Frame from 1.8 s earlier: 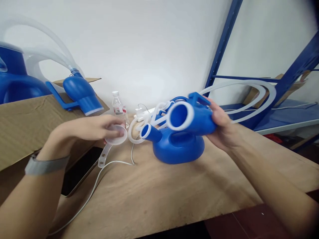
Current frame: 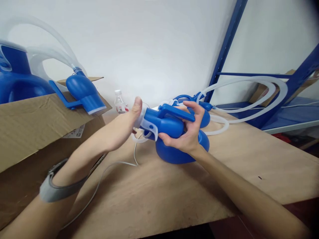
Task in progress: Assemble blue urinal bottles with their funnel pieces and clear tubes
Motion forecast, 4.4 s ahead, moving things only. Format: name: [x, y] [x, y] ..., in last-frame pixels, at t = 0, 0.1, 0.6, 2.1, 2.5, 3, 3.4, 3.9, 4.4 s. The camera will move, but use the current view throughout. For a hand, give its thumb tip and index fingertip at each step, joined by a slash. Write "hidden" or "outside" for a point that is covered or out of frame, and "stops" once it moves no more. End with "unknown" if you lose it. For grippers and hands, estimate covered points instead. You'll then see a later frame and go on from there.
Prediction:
blue funnel piece with handle: [164, 125] [167, 121] [166, 127] [165, 136] [163, 139] [162, 134] [162, 134] [167, 137] [167, 139]
translucent cap with strap: [140, 116] [143, 113] [140, 119] [141, 124] [141, 125] [142, 122] [142, 120] [144, 131] [145, 131]
left hand: [140, 97]/[148, 103] [146, 105]/[150, 100] [156, 112]/[159, 111] [162, 112]/[164, 114] [166, 114]/[163, 117] [168, 109]/[163, 117] [170, 116]/[165, 114] [167, 122]/[174, 118] [171, 125]/[176, 123]
right hand: [157, 135]/[183, 104] [162, 130]/[186, 98] [161, 134]/[180, 102] [159, 145]/[173, 115] [158, 145]/[164, 123] [160, 140]/[166, 115] [159, 140]/[166, 113] [160, 143]/[172, 117] [160, 145]/[174, 122]

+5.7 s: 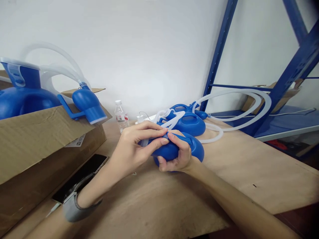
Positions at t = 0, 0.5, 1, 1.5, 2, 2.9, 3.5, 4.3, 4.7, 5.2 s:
blue funnel piece with handle: [165, 149] [163, 147] [163, 144] [159, 146] [163, 147] [162, 150] [160, 151] [157, 154] stops
translucent cap with strap: [144, 143] [141, 140] [146, 148] [143, 151] [145, 153] [146, 142] [138, 137] [124, 129] [143, 135] [139, 137]
left hand: [168, 139]/[174, 134] [166, 137]/[170, 128] [161, 129]/[167, 124] [161, 129]/[161, 129] [158, 131]/[161, 132] [159, 133]/[164, 135] [153, 134]/[164, 137] [148, 130]/[152, 134] [157, 137]/[160, 138] [157, 141]/[159, 141]
right hand: [158, 155]/[169, 134] [161, 151]/[167, 125] [158, 140]/[164, 125] [160, 131]/[159, 126] [165, 132]/[166, 129] [163, 136]/[163, 131] [161, 139]/[163, 133] [163, 139]/[159, 135] [161, 146]/[160, 133] [162, 139]/[163, 133]

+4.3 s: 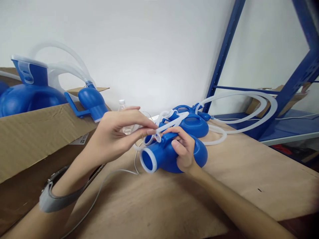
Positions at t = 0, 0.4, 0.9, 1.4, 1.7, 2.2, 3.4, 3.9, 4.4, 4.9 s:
translucent cap with strap: [131, 129] [149, 135] [144, 137] [143, 138] [143, 139] hidden hidden hidden hidden hidden
left hand: [154, 130]/[158, 134] [162, 137]/[166, 139] [162, 141]/[164, 141] [158, 139]/[158, 143] [158, 140]/[157, 145] [158, 139]/[158, 142] [157, 140]/[157, 143] [157, 140]/[153, 147] [158, 138]/[151, 146] [153, 141]/[147, 138]
right hand: [168, 140]/[164, 135] [166, 147]/[165, 134] [166, 140]/[168, 134] [163, 144]/[165, 135] [162, 143]/[164, 136] [164, 144]/[165, 138] [164, 146]/[162, 136] [162, 142]/[164, 136] [163, 141]/[165, 136] [159, 144]/[163, 137]

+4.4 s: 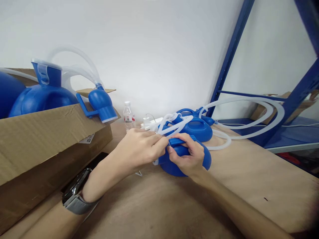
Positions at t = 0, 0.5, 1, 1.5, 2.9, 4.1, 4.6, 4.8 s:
blue funnel piece with handle: [169, 153] [165, 155] [173, 142] [178, 144] [133, 132] [137, 130] [139, 126] [140, 124]
translucent cap with strap: hidden hidden [158, 140] [164, 145] [116, 119] [127, 122] [128, 119] [129, 118]
clear flexible tube: [177, 126] [177, 126] [177, 126] [177, 126] [169, 133] [171, 135] [167, 138] [167, 131]
blue urinal bottle: [185, 160] [185, 160] [185, 160] [185, 160] [184, 156] [193, 159] stops
left hand: [165, 140]/[157, 147] [159, 142]/[152, 140] [167, 127]/[170, 125] [166, 131]/[176, 132] [127, 125]/[132, 118] [136, 128]/[131, 122] [137, 122]/[131, 116] [138, 122]/[132, 117]
right hand: [168, 144]/[171, 139] [165, 146]/[168, 139] [181, 129]/[181, 126] [184, 132]/[184, 130] [181, 147]/[177, 130] [205, 127]/[201, 128] [177, 132]/[173, 130] [177, 126]/[177, 122]

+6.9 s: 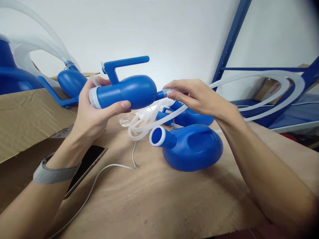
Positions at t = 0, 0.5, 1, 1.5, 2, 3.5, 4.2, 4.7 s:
blue funnel piece with handle: [127, 93] [133, 98] [123, 88] [122, 85] [124, 87] [130, 92] stops
translucent cap with strap: [95, 98] [99, 105] [94, 95] [91, 96] [96, 98] [106, 105] [103, 103] [106, 104]
clear flexible tube: [156, 118] [154, 123] [152, 120] [153, 122] [151, 124] [151, 121] stops
left hand: [134, 104]/[109, 88] [147, 113]/[114, 90] [131, 96]/[107, 84] [129, 95]/[103, 82] [133, 97]/[106, 85] [140, 102]/[113, 89] stops
right hand: [167, 94]/[158, 93] [165, 96]/[159, 100] [165, 88]/[160, 81] [161, 80]/[155, 86] [155, 83]/[154, 89] [151, 85]/[150, 95] [155, 86]/[153, 101] [157, 81]/[154, 97]

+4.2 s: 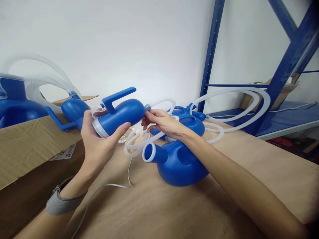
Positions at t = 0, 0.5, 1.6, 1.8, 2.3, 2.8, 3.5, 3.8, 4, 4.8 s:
blue funnel piece with handle: [121, 116] [123, 116] [130, 123] [132, 124] [125, 120] [126, 120] [128, 122] [129, 123] [130, 123] [128, 121]
translucent cap with strap: [99, 127] [102, 128] [113, 138] [116, 140] [106, 133] [107, 132] [110, 133] [111, 133] [113, 134] [109, 132]
left hand: [128, 124]/[108, 115] [130, 124]/[108, 114] [136, 132]/[119, 120] [137, 134]/[124, 123] [132, 127]/[110, 115] [131, 127]/[111, 114] [133, 128]/[115, 116] [134, 128]/[116, 116] [136, 129]/[117, 118] [133, 127]/[115, 117]
right hand: [143, 110]/[143, 121] [144, 107]/[144, 118] [143, 109]/[148, 119] [146, 113]/[150, 119] [150, 107]/[147, 113] [148, 111]/[149, 110] [148, 114]/[150, 111] [150, 114]/[149, 104] [150, 115]/[151, 103] [148, 110]/[148, 107]

